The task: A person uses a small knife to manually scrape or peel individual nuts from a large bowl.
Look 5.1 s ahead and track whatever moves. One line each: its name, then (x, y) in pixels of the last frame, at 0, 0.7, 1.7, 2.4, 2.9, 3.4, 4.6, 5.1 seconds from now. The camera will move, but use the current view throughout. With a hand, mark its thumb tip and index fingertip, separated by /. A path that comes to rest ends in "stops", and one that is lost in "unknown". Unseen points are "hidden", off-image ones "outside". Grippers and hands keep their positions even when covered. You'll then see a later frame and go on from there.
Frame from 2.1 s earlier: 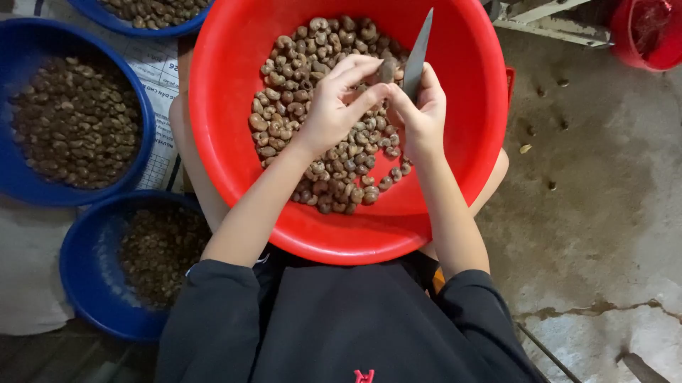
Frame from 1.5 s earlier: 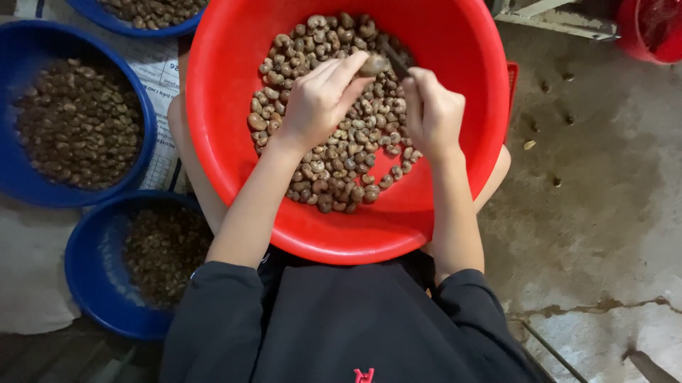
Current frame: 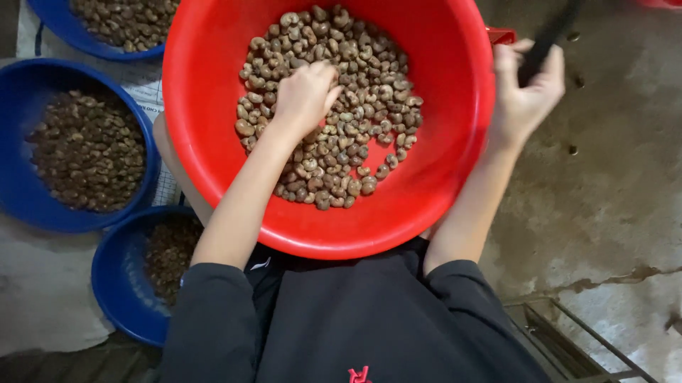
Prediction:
small dark knife: (543, 45) (470, 22) (357, 62) (357, 57) (369, 51) (363, 60) (348, 68) (378, 48)
brown cashew nut: hidden hidden (325, 52) (327, 50) (349, 72) (344, 60) (331, 55) (347, 67)
left hand: (336, 84)/(330, 76) (342, 92)/(343, 85) (319, 58)/(321, 59) (320, 66)/(314, 50) (348, 81)/(346, 63) (342, 75)/(344, 53) (326, 73)/(331, 54) (340, 84)/(341, 57)
right hand: (506, 48)/(513, 50) (451, 33)/(458, 22) (362, 69)/(364, 58) (366, 71)/(367, 60) (361, 72)/(356, 62) (358, 72)/(356, 65) (360, 79)/(358, 71) (361, 75)/(363, 58)

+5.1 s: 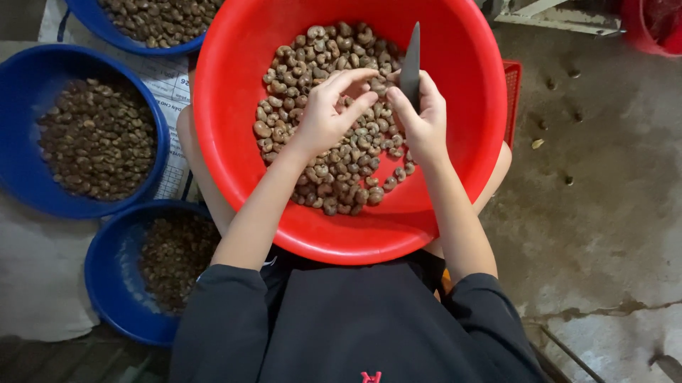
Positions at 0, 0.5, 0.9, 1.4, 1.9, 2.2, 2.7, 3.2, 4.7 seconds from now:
small dark knife: (411, 68) (385, 72) (414, 65) (514, 83) (585, 97) (471, 43) (399, 58) (377, 75) (413, 69)
brown cashew nut: (380, 83) (355, 66) (375, 79) (491, 81) (568, 94) hidden hidden hidden hidden
brown cashew nut: hidden hidden hidden hidden hidden hidden (378, 69) (352, 62) (387, 80)
left hand: (372, 99)/(376, 73) (352, 80)/(352, 57) (371, 91)/(377, 69) (349, 91)/(346, 83) (329, 107)/(331, 101) (335, 116)/(340, 102) (370, 72)/(374, 58) (356, 71)/(351, 61) (378, 88)/(388, 76)
right hand: (392, 92)/(395, 77) (398, 84)/(397, 83) (403, 82)/(400, 65) (488, 88)/(490, 82) (562, 99)/(563, 93) (457, 58)/(459, 44) (387, 78)/(389, 61) (392, 88)/(393, 80) (395, 86)/(397, 70)

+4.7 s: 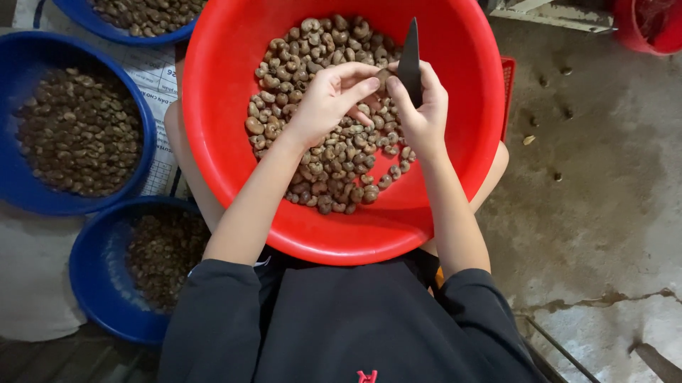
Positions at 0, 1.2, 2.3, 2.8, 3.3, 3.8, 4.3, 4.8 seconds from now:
small dark knife: (410, 65) (392, 65) (481, 59) (561, 116) (586, 82) (486, 31) (482, 31) (401, 53)
brown cashew nut: (384, 77) (366, 54) (462, 64) hidden hidden hidden hidden hidden
left hand: (375, 84)/(385, 72) (362, 69)/(366, 53) (362, 63)/(359, 92) (395, 105)/(402, 93) (391, 166)/(405, 152) (390, 122)/(384, 126) (406, 112)/(405, 108) (363, 73)/(356, 50)
right hand: (392, 83)/(394, 66) (403, 84)/(403, 71) (459, 72)/(462, 67) (552, 104)/(558, 108) (573, 85)/(563, 84) (484, 40)/(481, 39) (479, 47)/(481, 43) (410, 75)/(413, 68)

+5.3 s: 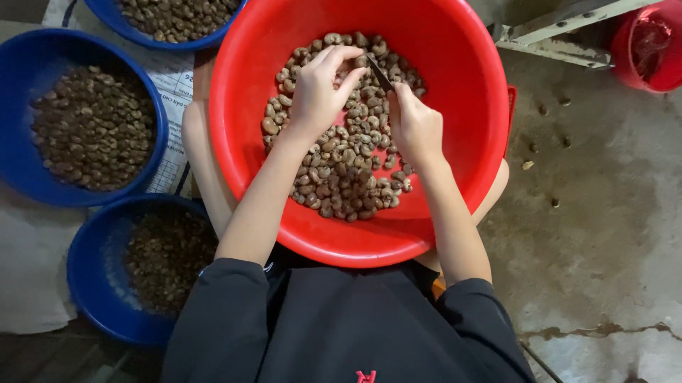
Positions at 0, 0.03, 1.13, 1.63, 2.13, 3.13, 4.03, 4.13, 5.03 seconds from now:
small dark knife: (380, 77) (380, 76) (401, 65) (410, 64) (403, 73) (417, 64) (408, 64) (398, 74) (405, 69)
brown cashew nut: (360, 62) (358, 63) (363, 58) (388, 80) (382, 65) (397, 84) (385, 63) (384, 65) (377, 56)
left hand: (360, 72)/(359, 52) (360, 72)/(359, 54) (363, 67)/(360, 51) (384, 91)/(389, 74) (382, 81)/(380, 61) (383, 99)/(394, 75) (380, 79)/(384, 57) (380, 80)/(384, 60) (367, 66)/(372, 56)
right hand: (392, 96)/(395, 86) (392, 96)/(396, 86) (409, 87)/(413, 80) (400, 90)/(401, 71) (408, 92)/(406, 80) (401, 91)/(405, 78) (418, 83)/(420, 73) (407, 88)/(406, 78) (414, 85)/(416, 75)

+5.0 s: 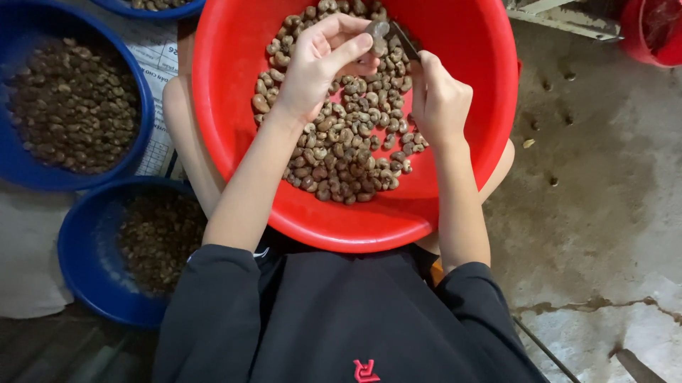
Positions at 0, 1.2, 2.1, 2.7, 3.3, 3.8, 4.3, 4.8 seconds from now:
small dark knife: (407, 45) (400, 52) (451, 34) (593, 102) (430, 35) (426, 47) (403, 59) (407, 44)
brown cashew nut: (377, 31) (379, 39) (429, 52) hidden hidden hidden hidden hidden
brown cashew nut: hidden hidden hidden hidden (395, 57) (395, 59) (365, 38) (374, 40)
left hand: (366, 41)/(371, 30) (375, 56)/(377, 35) (392, 79)/(402, 49) (354, 70)/(361, 63) (394, 74)/(401, 45) (387, 75)/(396, 48) (364, 49)/(367, 25) (376, 52)/(378, 33)
right hand: (417, 63)/(419, 51) (408, 74)/(404, 61) (430, 59)/(432, 50) (575, 95)/(571, 99) (430, 57)/(422, 53) (408, 70)/(412, 56) (406, 72)/(408, 68) (414, 64)/(421, 68)

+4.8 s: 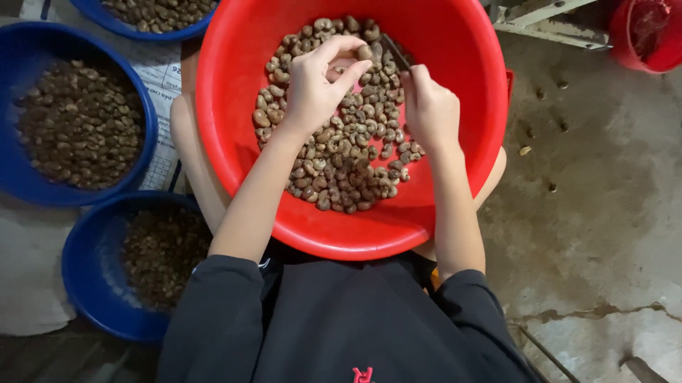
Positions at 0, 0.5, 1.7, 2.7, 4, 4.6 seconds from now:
small dark knife: (397, 56) (421, 59) (396, 75) (414, 74) (391, 72) (395, 56)
brown cashew nut: (364, 53) (398, 80) (378, 70) (386, 86) (373, 54) (374, 56)
left hand: (367, 65)/(368, 47) (397, 97)/(400, 73) (379, 81)/(384, 71) (377, 82)/(376, 108) (369, 62)/(384, 72) (378, 69)/(377, 67)
right hand: (405, 75)/(412, 79) (408, 81)/(408, 68) (403, 86)/(402, 79) (388, 97)/(394, 76) (395, 87)/(389, 84) (400, 76)/(402, 76)

